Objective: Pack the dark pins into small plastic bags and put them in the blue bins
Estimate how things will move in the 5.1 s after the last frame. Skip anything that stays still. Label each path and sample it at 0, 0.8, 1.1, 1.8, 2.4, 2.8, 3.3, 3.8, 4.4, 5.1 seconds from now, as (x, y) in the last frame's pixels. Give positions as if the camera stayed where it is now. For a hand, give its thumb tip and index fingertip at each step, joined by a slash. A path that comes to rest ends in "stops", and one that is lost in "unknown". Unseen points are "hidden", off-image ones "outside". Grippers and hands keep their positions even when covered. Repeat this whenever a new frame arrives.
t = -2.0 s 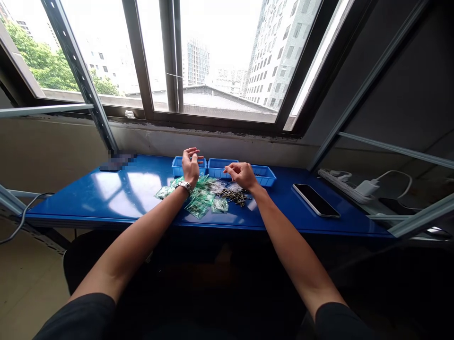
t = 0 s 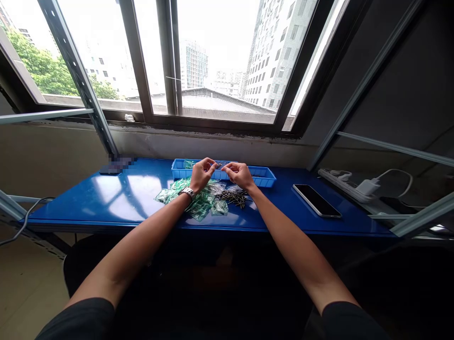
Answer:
small clear plastic bag: hidden hidden hidden hidden hidden hidden hidden (231, 188) (228, 168) (223, 166)
right hand: (223, 168)/(222, 172) (224, 167)/(222, 160) (223, 166)/(221, 163) (225, 165)/(222, 171) (224, 166)/(221, 161) (226, 163)/(225, 170) (226, 170)/(227, 176) (228, 190)/(234, 189) (232, 163)/(231, 167) (227, 165)/(228, 168)

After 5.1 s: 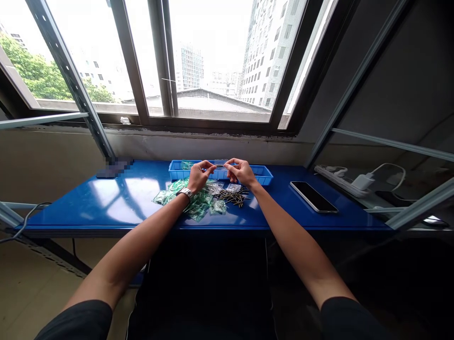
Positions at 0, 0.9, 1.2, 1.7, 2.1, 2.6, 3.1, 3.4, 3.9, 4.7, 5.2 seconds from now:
small clear plastic bag: (233, 188) (233, 188) (233, 188) (233, 188) (233, 188) (233, 188) (233, 188) (233, 188) (233, 188) (232, 187) (227, 169)
right hand: (223, 165)/(225, 168) (224, 164)/(222, 166) (223, 164)/(222, 166) (224, 164)/(221, 160) (224, 164)/(221, 161) (223, 164)/(222, 169) (222, 164)/(220, 166) (223, 165)/(219, 162) (222, 164)/(222, 173) (228, 189)/(234, 189) (230, 172)/(231, 176)

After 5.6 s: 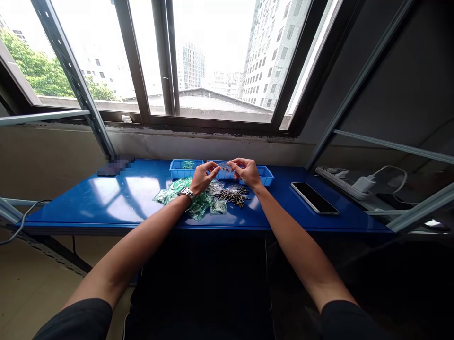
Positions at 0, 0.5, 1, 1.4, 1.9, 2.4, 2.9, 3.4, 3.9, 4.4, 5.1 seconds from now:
left hand: (222, 167)/(220, 171) (220, 166)/(217, 170) (220, 167)/(218, 168) (218, 167)/(218, 163) (217, 167)/(217, 164) (221, 166)/(216, 171) (220, 166)/(217, 168) (218, 164)/(216, 170) stops
right hand: (228, 163)/(227, 166) (224, 168)/(224, 170) (225, 166)/(223, 166) (226, 165)/(223, 159) (226, 165)/(223, 160) (225, 164)/(225, 172) (225, 165)/(222, 165) (224, 167)/(223, 171) (232, 161)/(229, 164) (229, 187)/(236, 187) (232, 184)/(233, 186)

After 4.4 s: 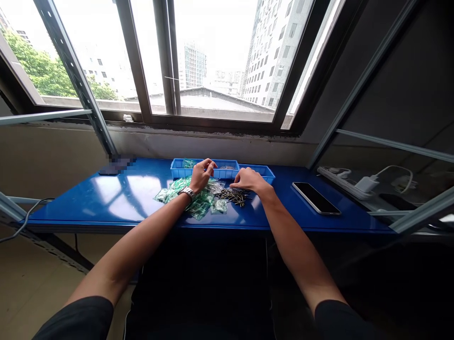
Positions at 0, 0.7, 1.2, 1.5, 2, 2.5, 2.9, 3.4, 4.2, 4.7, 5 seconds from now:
small clear plastic bag: hidden (232, 186) (226, 166) (225, 165) (222, 167) (222, 166) (223, 164) (222, 164) (222, 166) (223, 164) (227, 162)
left hand: (215, 163)/(217, 169) (216, 164)/(217, 170) (220, 165)/(221, 167) (224, 168)/(220, 171) (221, 166)/(219, 169) (221, 165)/(219, 168) (218, 166)/(220, 161) (219, 164)/(220, 162) (220, 164)/(219, 169) (221, 164)/(218, 170) (217, 162)/(217, 169)
right hand: (230, 187)/(237, 187) (232, 184)/(234, 185) (230, 162)/(231, 165) (229, 161)/(231, 165) (225, 167)/(225, 170) (226, 165)/(224, 166) (227, 162)/(225, 162) (227, 164)/(225, 163) (226, 164)/(224, 166) (227, 164)/(225, 167) (229, 161)/(228, 167)

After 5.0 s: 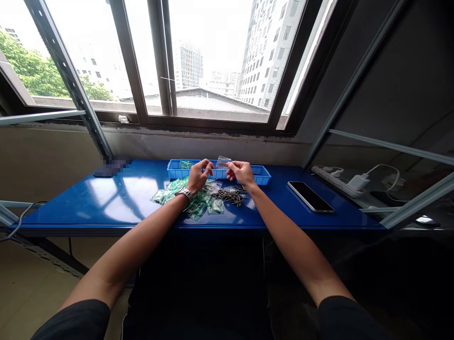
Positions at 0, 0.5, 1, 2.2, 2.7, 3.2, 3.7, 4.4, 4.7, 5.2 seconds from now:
small clear plastic bag: hidden hidden (230, 187) (219, 164) stops
right hand: (226, 161)/(225, 167) (225, 178)/(223, 179) (232, 191)/(229, 190) (221, 167)/(221, 169) (221, 167)/(219, 169) (221, 167)/(218, 163) (222, 166)/(218, 162) (220, 166)/(223, 176) (221, 166)/(219, 172) (222, 166)/(218, 161)

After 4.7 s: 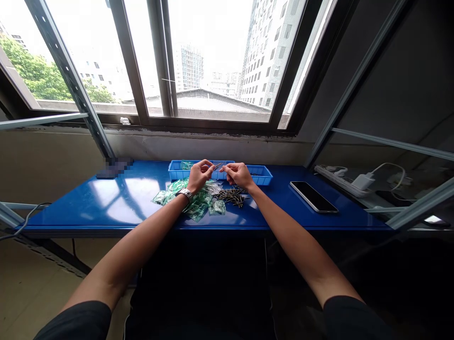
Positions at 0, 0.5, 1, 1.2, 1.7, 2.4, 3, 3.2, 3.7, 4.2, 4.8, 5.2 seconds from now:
small clear plastic bag: hidden hidden hidden hidden hidden hidden hidden (231, 189) (226, 181) (222, 173) stops
right hand: (222, 167)/(220, 172) (223, 167)/(219, 161) (224, 165)/(222, 172) (227, 160)/(225, 165) (228, 171)/(227, 175) (230, 173)/(227, 170) (229, 187)/(230, 188) (230, 191)/(232, 191) (227, 179)/(228, 181) (223, 175)/(226, 175) stops

